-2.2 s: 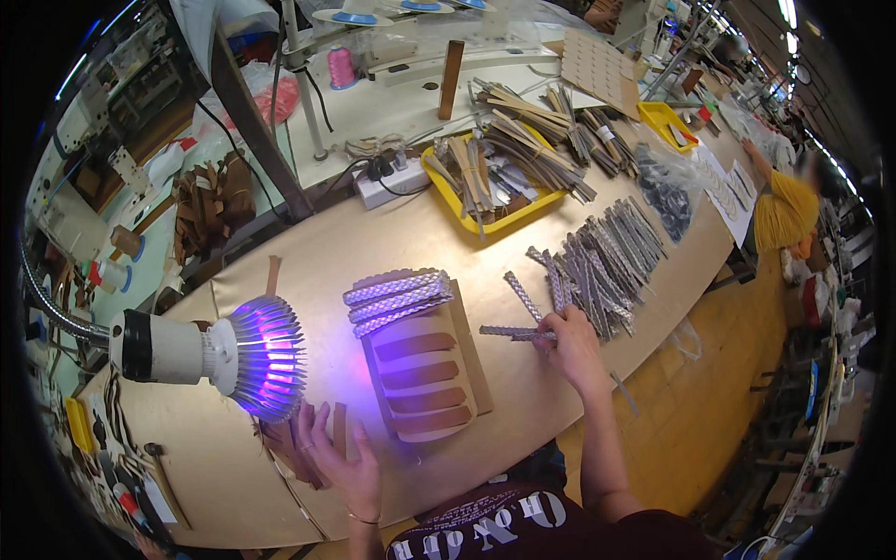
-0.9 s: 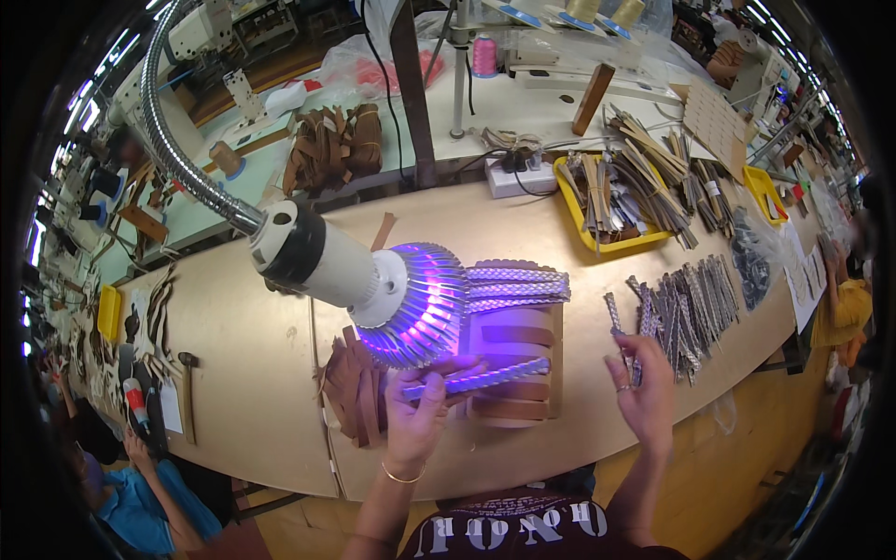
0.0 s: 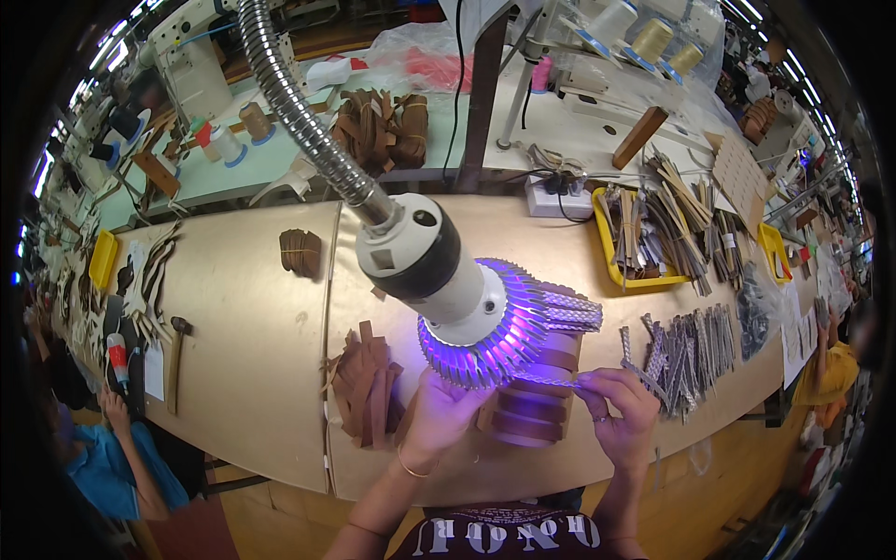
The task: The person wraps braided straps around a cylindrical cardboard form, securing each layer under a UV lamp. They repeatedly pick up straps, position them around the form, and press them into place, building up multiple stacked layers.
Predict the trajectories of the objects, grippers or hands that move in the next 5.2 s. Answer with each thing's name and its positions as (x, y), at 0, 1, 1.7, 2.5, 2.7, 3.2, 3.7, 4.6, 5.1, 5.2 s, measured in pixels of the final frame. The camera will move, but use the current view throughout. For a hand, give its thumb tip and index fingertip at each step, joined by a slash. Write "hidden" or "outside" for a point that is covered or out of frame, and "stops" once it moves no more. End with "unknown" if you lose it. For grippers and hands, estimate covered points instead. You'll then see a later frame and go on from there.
silver braided strap: (518, 377) hidden (573, 349) (562, 351) (562, 351) (558, 351) (552, 354) (540, 358) stops
left hand: (493, 379)/(490, 349) (507, 380)/(506, 357) (535, 395)/(530, 359) (539, 399)/(532, 363) (539, 401)/(527, 360) (528, 387)/(525, 355) (516, 394)/(518, 375) (528, 404)/(526, 352) (535, 416)/(536, 368) (529, 413)/(537, 371)
right hand: (580, 389)/(583, 377) (586, 358)/(594, 356) (577, 344)/(588, 354) (562, 344)/(575, 358) (561, 346)/(573, 355) (571, 353)/(581, 351) (566, 355)/(582, 359) (545, 356)/(553, 361) (570, 367)/(583, 378) (570, 366)/(579, 378)

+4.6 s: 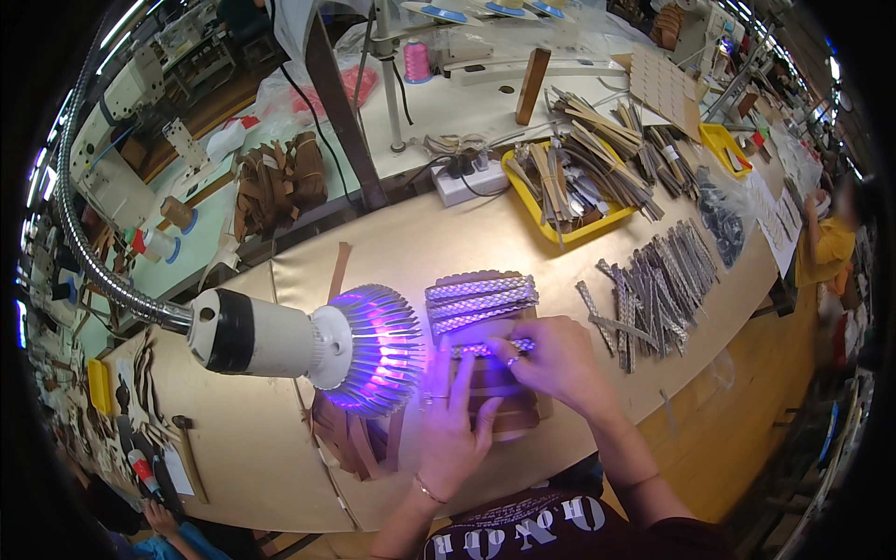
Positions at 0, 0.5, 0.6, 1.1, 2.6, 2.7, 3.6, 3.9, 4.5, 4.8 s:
silver braided strap: (490, 349) (496, 351) (495, 350) (495, 352) (483, 301) stops
silver braided strap: (623, 329) (623, 329) (623, 329) (623, 329) (623, 329) (623, 329) (625, 326) (621, 323) (482, 380) (472, 409)
brown leather strip: (500, 384) (500, 384) (500, 384) (500, 384) (500, 384) (493, 374) (492, 356) stops
left hand: (493, 398)/(469, 350) (507, 406)/(489, 360) (500, 405)/(491, 362) (504, 410)/(487, 363) (451, 390)/(444, 365) (456, 383)/(450, 366) (421, 371)/(417, 358) (428, 374)/(420, 355) (439, 384)/(439, 358) (414, 373)/(416, 358)
right hand: (494, 346)/(509, 346) (524, 348)/(546, 353) (524, 346)/(542, 353) (521, 346)/(535, 358) (535, 301)/(553, 308) (526, 348)/(542, 345) (606, 333)/(615, 318) (621, 330)/(627, 319) (489, 389)/(485, 393) (465, 399)/(464, 396)

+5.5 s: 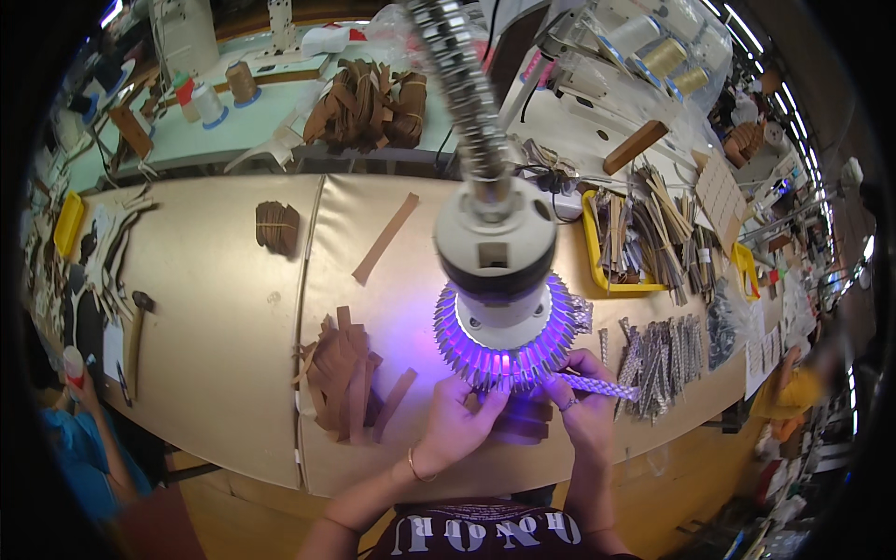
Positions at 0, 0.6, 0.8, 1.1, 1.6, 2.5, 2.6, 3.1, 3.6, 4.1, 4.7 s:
silver braided strap: (567, 379) (555, 362) (551, 356) (558, 358) (557, 359) (555, 380) (556, 379) (537, 365) (526, 363) (520, 364) (515, 367)
left hand: (505, 386)/(507, 378) (509, 390)/(507, 366) (511, 392)/(510, 368) (516, 394)/(512, 371) (516, 395)/(512, 370) (494, 395)/(496, 371) (493, 396)/(494, 372) (485, 385)/(491, 355) (473, 384)/(477, 355) stops
right hand: (540, 375)/(553, 360) (542, 354)/(566, 326) (540, 355)/(561, 331) (555, 352)/(570, 342) (559, 351)/(569, 346) (565, 373)/(570, 375) (563, 373)/(569, 375) (552, 367)/(556, 375) (547, 365)/(547, 379) (538, 365)/(538, 380) (535, 360)/(525, 376)

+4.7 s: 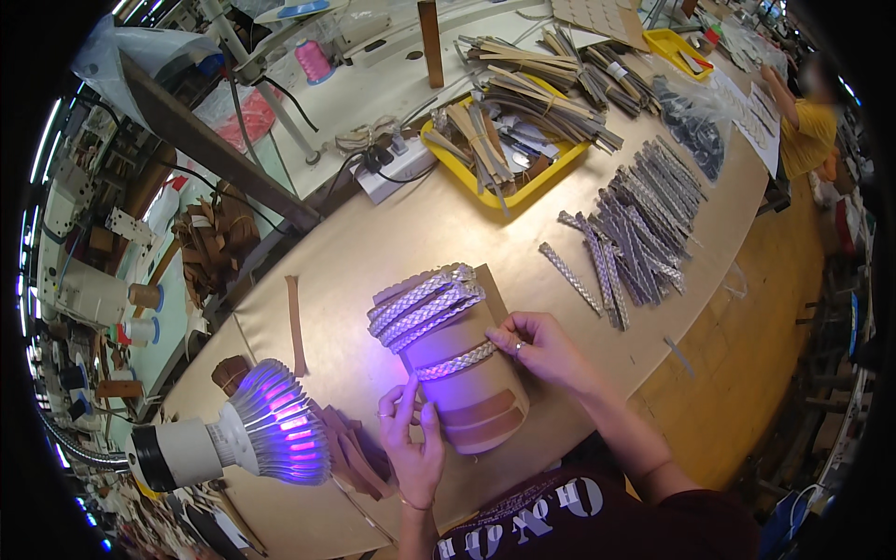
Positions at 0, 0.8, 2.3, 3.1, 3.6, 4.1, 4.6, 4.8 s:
silver braided strap: (458, 363) (418, 302) (429, 299) stops
silver braided strap: (570, 279) (570, 279) (570, 279) (570, 279) (566, 271) (572, 298) (466, 370) (462, 367)
brown leather strip: (479, 412) (479, 412) (479, 412) (465, 389) (458, 357) (458, 357) (458, 357) hidden
left hand: (427, 405)/(415, 374) (400, 387)/(352, 351) (375, 300)/(373, 274) (425, 398)/(409, 392) (396, 391)/(387, 376) (411, 418)/(407, 404) (423, 401)/(425, 385) (413, 398)/(423, 392)
right hand: (487, 333)/(495, 348) (462, 275)/(488, 288) (466, 251)/(466, 249) (487, 384)/(496, 358) (566, 285)/(578, 268) (564, 295)/(570, 291) (445, 378)/(468, 350) (446, 375)/(465, 348)

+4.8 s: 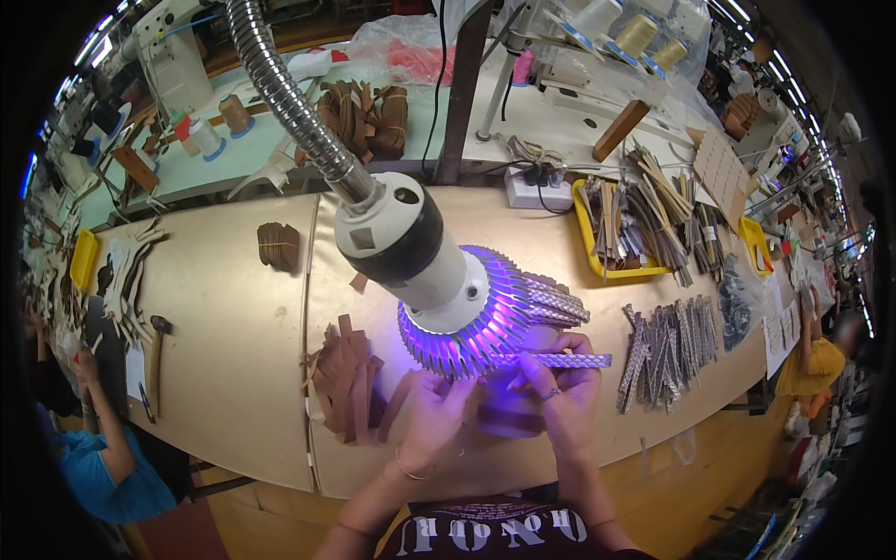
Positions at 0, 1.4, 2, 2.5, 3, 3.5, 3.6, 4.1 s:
left hand: (467, 367)/(476, 367) (511, 386)/(505, 362) stops
right hand: (528, 360)/(552, 348) (540, 354)/(544, 336) (541, 352)/(553, 339) (541, 350)/(553, 332) (542, 343)/(549, 336) (542, 345)/(550, 335) (542, 345)/(549, 333) (543, 352)/(550, 334)

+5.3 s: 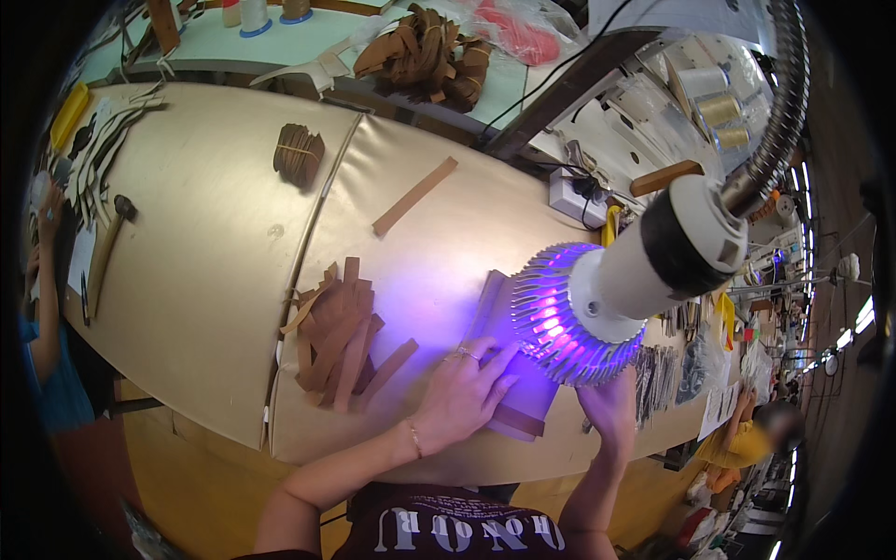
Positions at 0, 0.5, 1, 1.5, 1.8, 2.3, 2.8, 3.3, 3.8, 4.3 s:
silver braided strap: (545, 360) (540, 365) (536, 370) (537, 365) (587, 364) (563, 373) (546, 368) stops
left hand: (510, 380)/(512, 345) (511, 376)/(514, 356) (498, 366)/(504, 353) (521, 371)/(523, 361) (497, 358)/(500, 349) (493, 364)/(492, 347) (503, 386)/(511, 366) (506, 391)/(512, 374) (500, 386)/(508, 363) (495, 383)/(512, 357)
right hand: (568, 365)/(576, 361) (567, 372)/(566, 382) (550, 374)/(544, 378) (551, 371)/(562, 380) (590, 369)/(589, 379) (562, 366)/(564, 368) (548, 362)/(562, 339) (554, 368)/(569, 351) (554, 370)/(571, 350) (548, 371)/(562, 353)

